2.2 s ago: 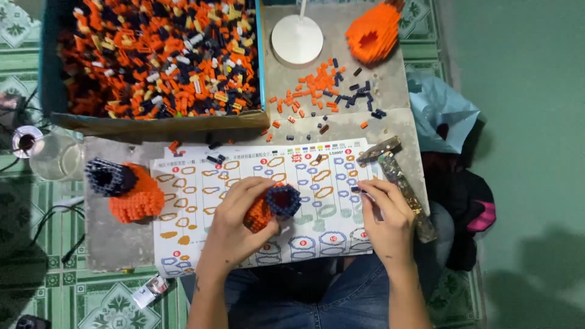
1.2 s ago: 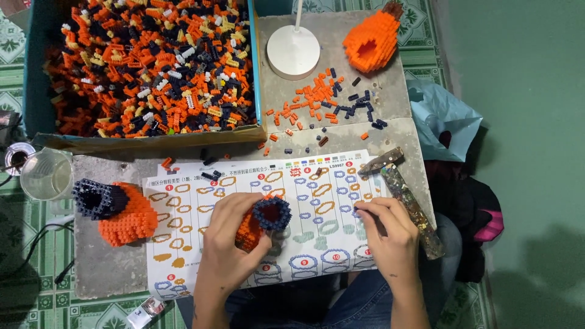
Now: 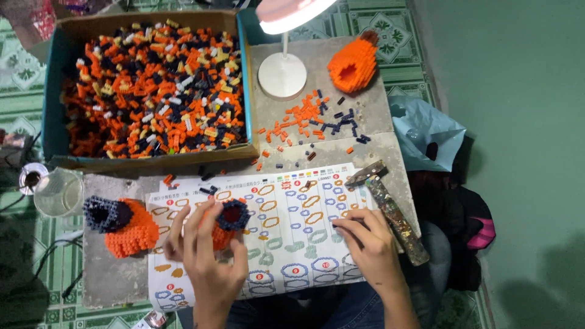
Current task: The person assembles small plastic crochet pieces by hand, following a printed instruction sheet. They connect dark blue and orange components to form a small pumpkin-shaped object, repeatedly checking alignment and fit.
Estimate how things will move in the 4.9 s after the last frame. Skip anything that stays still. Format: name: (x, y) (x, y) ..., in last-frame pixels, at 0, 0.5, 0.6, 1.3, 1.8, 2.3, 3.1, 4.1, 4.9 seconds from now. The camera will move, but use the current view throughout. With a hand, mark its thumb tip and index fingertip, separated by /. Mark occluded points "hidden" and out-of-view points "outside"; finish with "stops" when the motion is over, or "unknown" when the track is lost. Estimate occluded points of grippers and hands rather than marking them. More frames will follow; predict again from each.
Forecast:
short strip of dark blue bricks: hidden hidden hidden hidden (312, 233) (307, 244) stops
left hand: (233, 243)/(221, 206) (327, 135)/(330, 124) (326, 129)/(325, 124) (337, 149)/(340, 148) (307, 253)/(315, 235) (301, 256)/(302, 245) (297, 254)/(298, 244) stops
right hand: (340, 233)/(336, 222) (342, 230)/(341, 221) (344, 229)/(342, 220) (345, 226)/(344, 216) (336, 238)/(336, 223) (317, 255)/(314, 244) (311, 251)/(307, 242) (313, 252)/(307, 243) (316, 261)/(305, 245)

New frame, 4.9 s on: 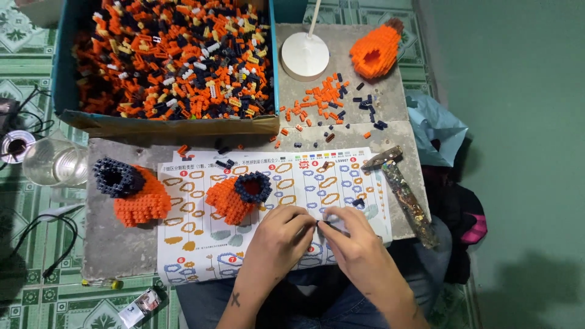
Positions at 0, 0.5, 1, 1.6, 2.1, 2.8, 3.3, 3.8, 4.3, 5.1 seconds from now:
short strip of dark blue bricks: (317, 223) (325, 220) (324, 234) (327, 251) (335, 255) (333, 251) stops
left hand: (311, 234)/(311, 224) (318, 234)/(322, 220) (329, 248)/(328, 235) (327, 255)/(327, 249) (332, 262)/(334, 255) stops
right hand: (328, 243)/(319, 225) (363, 212)/(362, 200) (365, 211)/(365, 200) (365, 224)/(367, 213) (346, 264)/(347, 254) (342, 263)/(343, 254) (341, 264)/(343, 256) (340, 263)/(342, 254) stops

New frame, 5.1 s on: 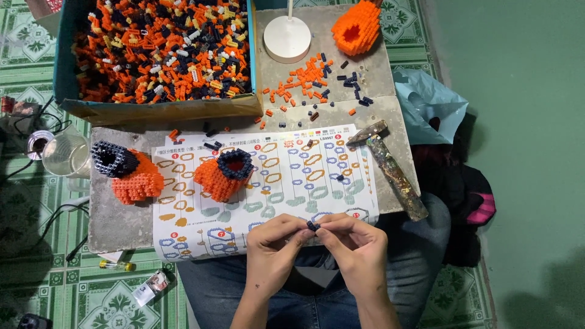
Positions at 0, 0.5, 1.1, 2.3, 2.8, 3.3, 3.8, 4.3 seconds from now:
short strip of dark blue bricks: (313, 226) (311, 218) (304, 206) (300, 204) (295, 200) stops
left hand: (311, 234)/(314, 226) (306, 225)/(309, 217) (296, 216)/(296, 197) (299, 210)/(295, 204) (294, 210)/(291, 204) (292, 211)/(290, 203) (292, 210)/(289, 200) (293, 212)/(287, 196)
right hand: (320, 237)/(321, 230) (319, 230)/(319, 218) (315, 211)/(313, 200) (311, 213)/(311, 204) (317, 219)/(315, 208) (339, 194)/(342, 183) (345, 195)/(348, 183) (342, 193)/(343, 185)

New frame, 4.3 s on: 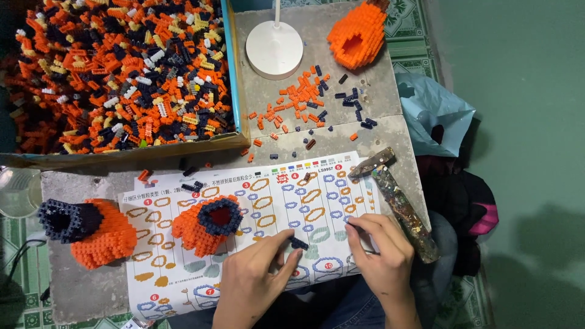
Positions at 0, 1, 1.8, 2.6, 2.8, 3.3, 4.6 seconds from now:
short strip of dark blue bricks: (298, 243) (318, 248) (318, 248) (317, 248) (318, 250) (319, 254) (317, 259)
left hand: (296, 254)/(289, 234) (310, 261)/(312, 245) (313, 259)/(312, 247) (312, 263)/(315, 245) (312, 262)/(315, 247) (307, 267)/(315, 252) (312, 270)/(294, 263)
right hand: (350, 229)/(353, 222) (328, 256)/(322, 239) (324, 255)/(325, 248) (325, 257)/(324, 244) (325, 258)/(322, 245) (325, 262)/(323, 251) (324, 266)/(323, 258)

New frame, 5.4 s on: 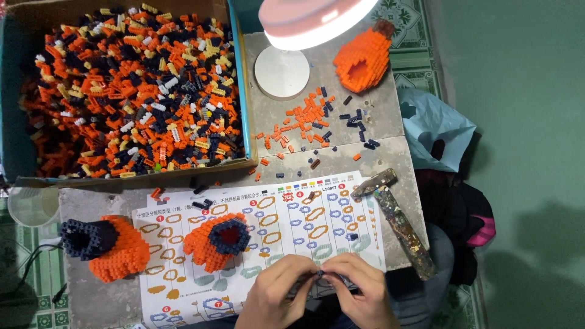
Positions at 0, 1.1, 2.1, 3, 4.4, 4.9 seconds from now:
short strip of dark blue bricks: (319, 273) (316, 273) (328, 261) (323, 248) stops
left hand: (311, 285)/(316, 271) (314, 280)/(314, 269) (328, 279)/(325, 273) outside unknown
right hand: (325, 280)/(324, 272) (329, 281)/(322, 272) (335, 266)/(332, 254) (346, 264)/(338, 251) unknown

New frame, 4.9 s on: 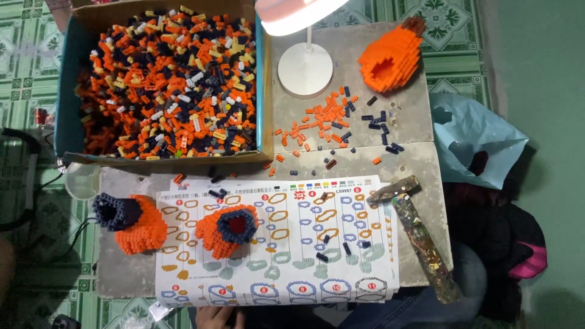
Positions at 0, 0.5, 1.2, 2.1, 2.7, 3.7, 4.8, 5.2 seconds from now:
orange brick model with dark blue rim: (224, 232) (224, 232) (224, 232) (229, 227) (234, 220) (236, 221) (251, 250) (253, 251)
dark blue brick ring: (237, 226) (237, 226) (237, 226) (237, 217) (238, 207) (249, 206) (338, 269) (326, 267)
left hand: (239, 319)/(236, 300) (238, 313)/(237, 298) (239, 324)/(242, 318) (234, 251)/(208, 213) (233, 244)/(198, 208) (231, 244)/(202, 209) (253, 277)/(240, 239) (252, 282)/(242, 247)

